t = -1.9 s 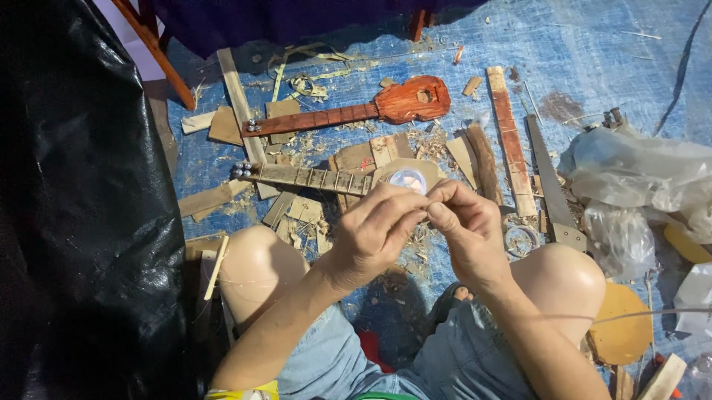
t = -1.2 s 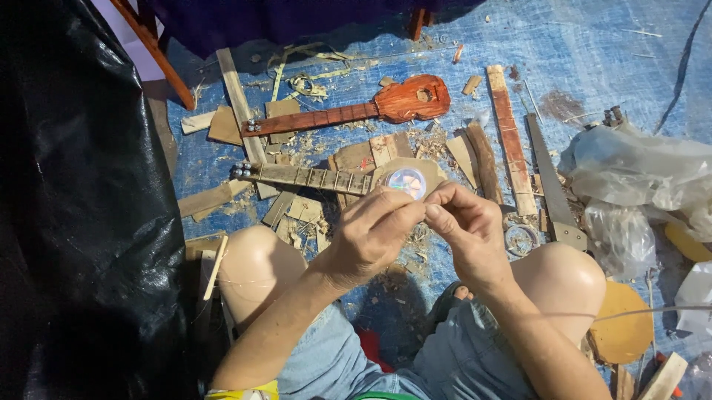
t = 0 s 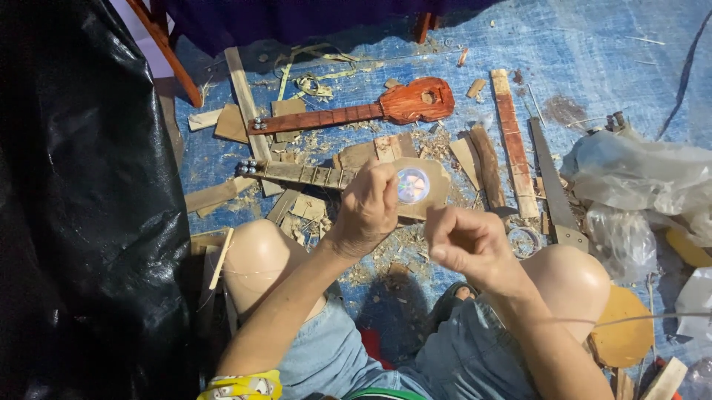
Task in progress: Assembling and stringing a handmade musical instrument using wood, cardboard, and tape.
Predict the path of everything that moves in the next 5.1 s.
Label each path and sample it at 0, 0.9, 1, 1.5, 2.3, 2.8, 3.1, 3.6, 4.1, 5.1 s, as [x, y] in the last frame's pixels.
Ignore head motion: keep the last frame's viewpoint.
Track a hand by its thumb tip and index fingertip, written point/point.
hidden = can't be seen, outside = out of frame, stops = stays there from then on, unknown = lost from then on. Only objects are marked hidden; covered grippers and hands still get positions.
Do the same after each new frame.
thin pale wooden stick: [221, 258] [221, 258] [221, 258] [221, 258] [221, 258] [221, 258] [221, 258] [227, 248] [299, 230] [464, 189]
clear nylon string: [412, 217] [416, 201] [412, 197] [407, 207] [423, 210] [429, 212] [437, 191] [422, 202] [414, 182] [499, 190]
left hand: [398, 175]/[397, 180] [411, 197]/[423, 195] [406, 198]/[418, 194] [419, 210]/[433, 197] [417, 213]/[433, 206] [423, 236]/[444, 224] [289, 287]/[296, 272] [233, 258]/[229, 249] [358, 204]/[374, 168] [459, 210]/[462, 150]
right hand: [426, 254]/[434, 256] [440, 222]/[431, 199] [439, 216]/[426, 196] [427, 221]/[417, 203] [429, 210]/[412, 207] [433, 199]/[431, 199] [453, 191]/[450, 185] [428, 203]/[430, 204] [462, 175]/[463, 177] [525, 183]/[525, 184]

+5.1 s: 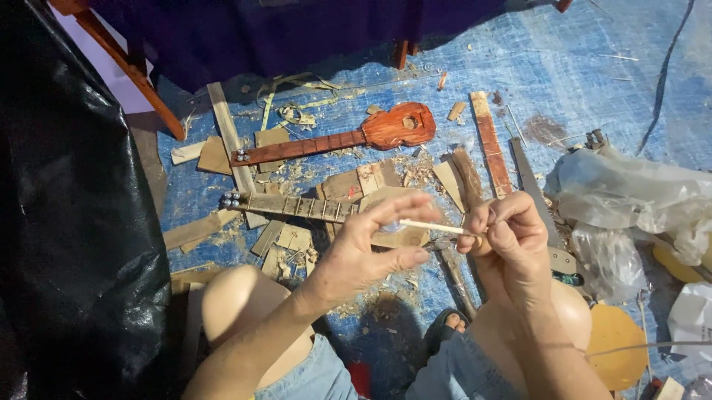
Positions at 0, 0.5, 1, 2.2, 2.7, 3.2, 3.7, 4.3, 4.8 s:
thin pale wooden stick: [439, 228] [458, 227] [463, 222] [385, 218] [386, 216] [380, 206] [382, 206] [377, 193] [368, 184]
clear nylon string: [473, 228] [468, 249] [475, 269] [432, 227] [413, 240] [407, 242] [400, 260] [400, 266] [394, 273]
left hand: [430, 258]/[431, 195] [435, 262]/[455, 285] [431, 319]/[437, 330] [377, 222]/[387, 225] [373, 219]/[390, 217] [365, 208]/[383, 201] [370, 213]/[377, 207] [368, 201]/[374, 196] [357, 190]/[366, 187]
right hand: [498, 223]/[498, 221] [518, 230]/[523, 221] [535, 225]/[535, 221] [448, 228]/[449, 228] [424, 244]/[424, 244] [421, 256]/[421, 259] [418, 278]/[416, 277] [418, 299]/[422, 304] [420, 329]/[422, 329]

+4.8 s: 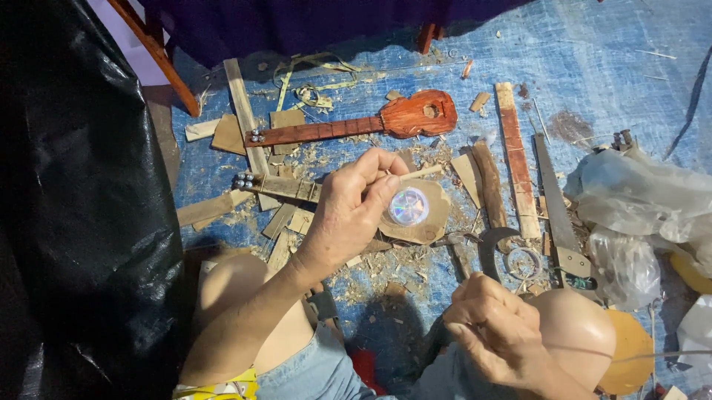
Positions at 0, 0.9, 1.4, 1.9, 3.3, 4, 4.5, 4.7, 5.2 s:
thin pale wooden stick: [409, 176] [402, 167] [396, 178] [377, 139] [433, 195] [459, 179] [471, 174] [468, 178] [479, 171]
clear nylon string: [425, 267] [407, 224] [422, 224] [417, 209] [447, 211] [459, 225] [470, 237] [467, 238] [469, 226]
left hand: [394, 181]/[403, 178] [384, 177]/[410, 162] [389, 175]/[405, 175] [366, 144]/[380, 142] [445, 219]/[448, 229] [432, 252]/[441, 279] [450, 291]/[441, 313] [449, 294]/[441, 315] [427, 269]/[436, 288]
right hand: [447, 324]/[449, 324] [425, 311]/[431, 307] [455, 262]/[454, 269] [473, 262]/[468, 267] [454, 208]/[450, 224] [485, 188]/[471, 210] [500, 187]/[490, 203] [496, 189]/[488, 206] [503, 180]/[487, 205]

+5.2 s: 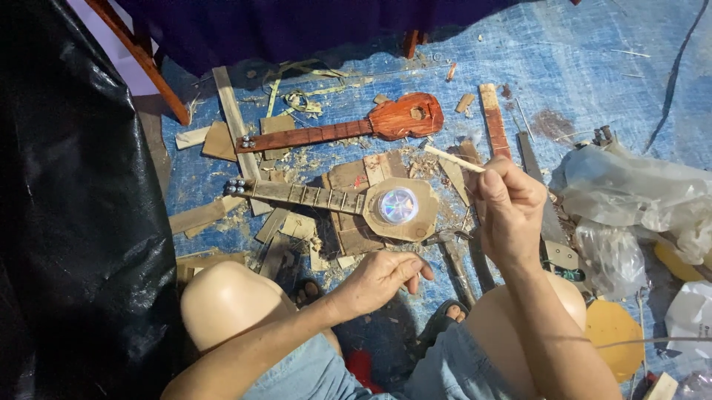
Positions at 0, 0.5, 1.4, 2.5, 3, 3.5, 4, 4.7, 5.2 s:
thin pale wooden stick: [462, 162] [463, 159] [424, 179] [429, 186] [432, 182] [429, 183] [430, 174] [431, 169] [454, 138]
clear nylon string: [456, 217] [480, 172] [439, 190] [444, 196] [441, 195] [449, 197] [447, 193] [447, 198] [456, 193]
left hand: [417, 260]/[427, 279] [335, 200]/[357, 180] [431, 188]/[431, 180] [435, 201]/[438, 190] [427, 195]/[436, 188] [434, 196]/[448, 205] [430, 196]/[453, 220] [430, 211]/[455, 233] [431, 231]/[453, 251]
right hand: [485, 169]/[471, 194] [489, 168]/[477, 192] [452, 187]/[443, 200] [461, 187]/[452, 206] [462, 185]/[454, 205] [462, 185]/[454, 206] [459, 176]/[449, 193] [461, 167]/[447, 190] [485, 141]/[473, 156]

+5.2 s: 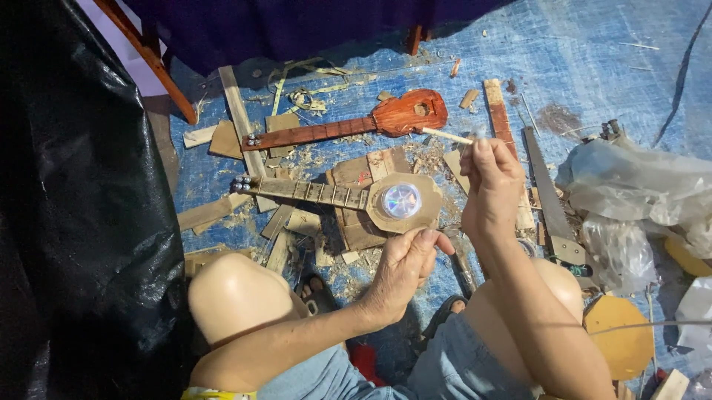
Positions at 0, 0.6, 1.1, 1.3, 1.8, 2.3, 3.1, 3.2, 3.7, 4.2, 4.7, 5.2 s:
thin pale wooden stick: [452, 137] [474, 102] [466, 107] [466, 108] [481, 108] [482, 120] [558, 85] [570, 88] [613, 120] [644, 149] [528, 133] [524, 129]
clear nylon string: [454, 191] [452, 183] [442, 190] [442, 191] [450, 196] [450, 202] [379, 270] [373, 265] [317, 111] [302, 83] [341, 55] [367, 113]
left hand: [428, 229]/[451, 249] [414, 245]/[428, 265] [400, 257]/[413, 275] [397, 256]/[409, 275] [403, 264]/[412, 284] [400, 262]/[408, 280] [338, 212]/[354, 234] [332, 202]/[350, 224] [287, 138]/[313, 165] [233, 111]/[267, 136] [284, 116]/[315, 132] [350, 121]/[379, 135]
right hand: [482, 139]/[470, 154] [499, 108]/[494, 112] [491, 113]/[487, 121] [491, 115]/[485, 122] [509, 118]/[499, 126] [515, 122]/[501, 136] [580, 98]/[568, 109] [590, 103]/[577, 110] [622, 140]/[619, 137] [649, 172]/[646, 170] [545, 141]/[541, 143] [410, 166]/[379, 168]

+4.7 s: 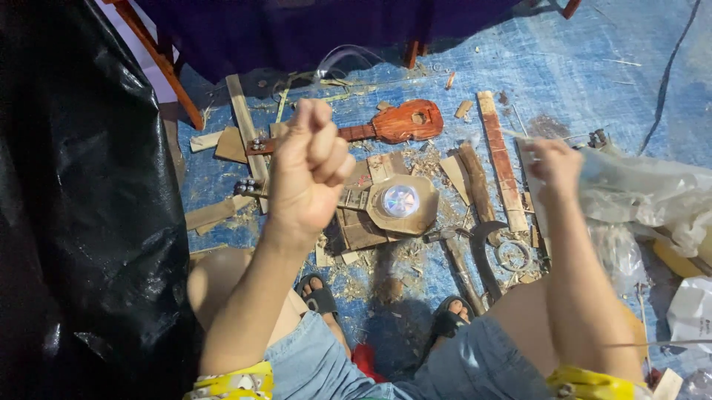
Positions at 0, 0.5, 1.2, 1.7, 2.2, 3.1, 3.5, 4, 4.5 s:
thin pale wooden stick: [517, 136] [514, 132] [509, 127] [481, 146] hidden hidden hidden hidden hidden
clear nylon string: [343, 61] [366, 112] [316, 71] [345, 106] [393, 124] [310, 84] [332, 95] [332, 80] [284, 73]
left hand: [294, 107]/[321, 122] [351, 115]/[377, 128] [280, 98]/[302, 109] [329, 110]/[352, 125] [382, 125]/[405, 144] [290, 102]/[309, 115] [325, 104]/[346, 113] [317, 102]/[340, 116] [264, 92]/[281, 92]
right hand: [534, 143]/[530, 145] [406, 163]/[378, 166] [516, 144]/[514, 146] [488, 160]/[491, 159] [413, 141]/[393, 133] [480, 155]/[481, 162] [487, 131]/[474, 108] [435, 171]/[433, 195] [492, 146]/[495, 166]

